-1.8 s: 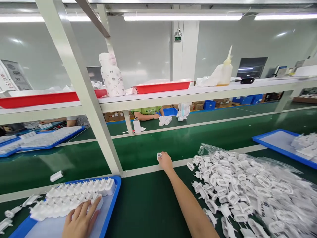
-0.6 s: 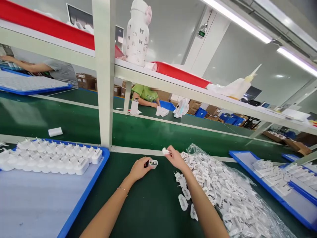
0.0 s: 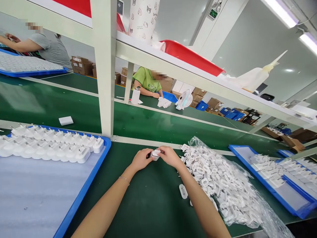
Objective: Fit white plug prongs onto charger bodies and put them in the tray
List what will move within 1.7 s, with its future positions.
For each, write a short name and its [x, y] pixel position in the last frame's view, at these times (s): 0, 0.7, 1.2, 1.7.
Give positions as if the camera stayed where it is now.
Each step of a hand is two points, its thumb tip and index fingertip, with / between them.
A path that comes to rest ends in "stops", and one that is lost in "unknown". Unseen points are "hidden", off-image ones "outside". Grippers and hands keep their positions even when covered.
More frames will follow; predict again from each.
white charger body: [155, 157] [155, 157] [149, 162] [82, 166]
white plug prong cap: [157, 153] [156, 153] [151, 159] [81, 161]
left hand: [153, 157]/[156, 153] [154, 155]/[154, 154] [148, 164]/[146, 162] [90, 163]/[81, 170]
right hand: [159, 153]/[156, 153] [158, 154]/[158, 155] [156, 162]/[152, 154] [134, 185]/[130, 183]

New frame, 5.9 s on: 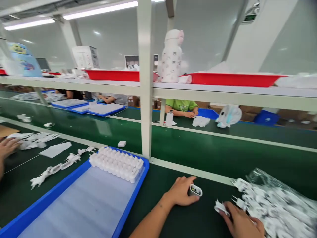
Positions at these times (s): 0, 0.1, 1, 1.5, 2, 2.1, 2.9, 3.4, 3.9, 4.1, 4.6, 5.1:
white charger body: [196, 191] [197, 189] [196, 185] [196, 187] [194, 186] [195, 186] [178, 191] [85, 166] [90, 168] [96, 169] hidden hidden
white plug prong cap: [220, 208] [222, 203] [219, 207] [207, 187] [196, 183] [196, 183] [181, 190] [83, 164] [87, 165] [93, 166] hidden hidden
white charger body: [122, 143] [122, 143] [122, 143] [122, 143] [122, 143] [122, 143] [122, 143] [122, 143] [122, 143] [122, 143] [176, 154] [196, 187]
left hand: [198, 201]/[198, 179] [197, 195]/[196, 175] [218, 193]/[218, 194] [198, 197]/[199, 188] [198, 192]/[196, 189] [196, 189]/[197, 186] [179, 194]/[175, 192] [88, 167]/[81, 171] [91, 164]/[77, 161] [125, 160]/[123, 154] [180, 158]/[181, 152] [201, 195]/[200, 182]
right hand: [222, 210]/[222, 208] [221, 204]/[223, 203] [220, 210]/[215, 202] [209, 190]/[206, 188] [199, 186]/[196, 185] [198, 187]/[196, 185] [198, 201]/[196, 192] [192, 204]/[187, 204] [191, 205]/[187, 204] [190, 204]/[187, 202] [205, 200]/[202, 195] [244, 207]/[237, 196]

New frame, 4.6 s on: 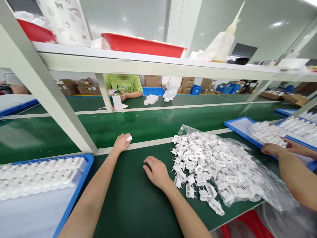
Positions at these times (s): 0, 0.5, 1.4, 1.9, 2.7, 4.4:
white charger body: [129, 138] [143, 159] [140, 161] [139, 156] [140, 163] outside
white plug prong cap: hidden [176, 141] [159, 152] [156, 153] [147, 157] outside
left hand: [129, 141]/[130, 135] [147, 163]/[146, 153] [147, 164]/[145, 163] [146, 159]/[146, 156] [145, 159]/[147, 158] outside
right hand: [146, 166]/[144, 163] [174, 155]/[171, 150] [158, 154]/[160, 152] [155, 154]/[157, 151] [148, 159]/[146, 158] [142, 168]/[140, 166]

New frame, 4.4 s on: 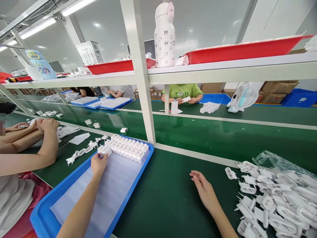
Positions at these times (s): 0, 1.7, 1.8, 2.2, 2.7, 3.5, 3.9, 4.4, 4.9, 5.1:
white charger body: [124, 130] [133, 135] [140, 145] [193, 169] [194, 162] [194, 165] [195, 166] [192, 176] [105, 153] [108, 153]
white plug prong cap: hidden [233, 169] [235, 161] [227, 170] [215, 165] [197, 161] [196, 162] [192, 172] [101, 151] [104, 151]
left hand: [108, 153]/[102, 153] [135, 137]/[136, 129] [142, 149]/[146, 138] [194, 176]/[197, 164] [196, 168]/[197, 157] [192, 167]/[195, 163] [193, 164]/[194, 164] [181, 169]/[182, 163] [108, 158]/[103, 160] [111, 156]/[106, 159]
right hand: [194, 176]/[191, 173] [218, 171]/[214, 161] [227, 173]/[222, 160] [226, 175]/[224, 167] [214, 167]/[215, 164] [198, 162]/[196, 162] [198, 163]/[198, 165] [194, 175]/[192, 166] [192, 181]/[188, 179] [192, 181]/[188, 180]

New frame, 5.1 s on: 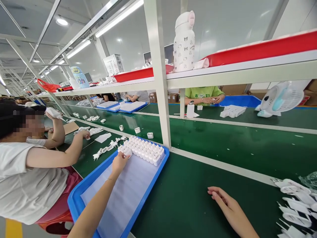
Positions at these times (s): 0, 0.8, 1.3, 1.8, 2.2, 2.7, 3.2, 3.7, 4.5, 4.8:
white charger body: [150, 136] [150, 136] [150, 136] [150, 136] [150, 136] [150, 136] [188, 141] [225, 179] [220, 178] [220, 178]
left hand: [129, 155]/[124, 157] [128, 156]/[118, 152] [127, 155]/[119, 152] [125, 155]/[119, 152] [124, 155]/[118, 151] [143, 149]/[141, 140] [188, 141]/[184, 130] [225, 182]/[226, 163] [222, 182]/[221, 179] [221, 178]/[222, 177]
right hand: [214, 192]/[208, 189] [210, 196]/[206, 193] [211, 195]/[206, 193] [210, 196]/[206, 193] [210, 196]/[206, 194] [210, 193]/[205, 193] [223, 192]/[221, 175] [281, 203]/[286, 201] [225, 175]/[221, 173] [226, 177]/[224, 177]

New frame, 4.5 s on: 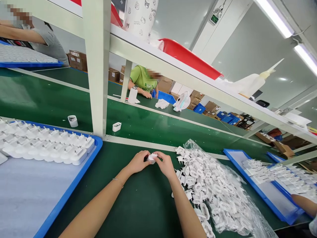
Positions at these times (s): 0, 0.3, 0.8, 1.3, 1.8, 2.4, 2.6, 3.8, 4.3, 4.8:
white charger body: [152, 160] [151, 161] [148, 178] stops
white plug prong cap: [154, 156] [153, 156] [150, 176] stops
white charger body: [117, 127] [117, 127] [117, 127] [157, 145] [156, 155] [155, 157] [155, 157] [155, 164] [156, 176] [156, 176]
white plug prong cap: hidden hidden hidden [180, 150] [165, 153] [157, 156] [158, 155] [157, 161] [158, 173] [158, 173]
white charger body: [73, 121] [73, 121] [73, 121] [73, 121] [73, 121] [73, 121] [73, 121] [73, 121] [157, 137] [161, 148]
white plug prong cap: hidden hidden hidden hidden hidden hidden hidden hidden [178, 149] [170, 146]
left hand: [151, 162]/[151, 160] [152, 159]/[152, 158] [137, 135]/[129, 126] [151, 150]/[153, 146] [155, 162]/[156, 158] [156, 162]/[155, 159] [156, 162]/[156, 159] [147, 147]/[145, 140] [151, 145]/[150, 137] [157, 163]/[156, 151]
right hand: [155, 157]/[152, 155] [154, 158]/[153, 158] [160, 166]/[158, 163] [179, 158]/[180, 156] [166, 155]/[166, 151] [160, 157]/[157, 156] [160, 156]/[157, 155] [157, 164]/[156, 160] [179, 148]/[179, 146] [171, 145]/[168, 145]

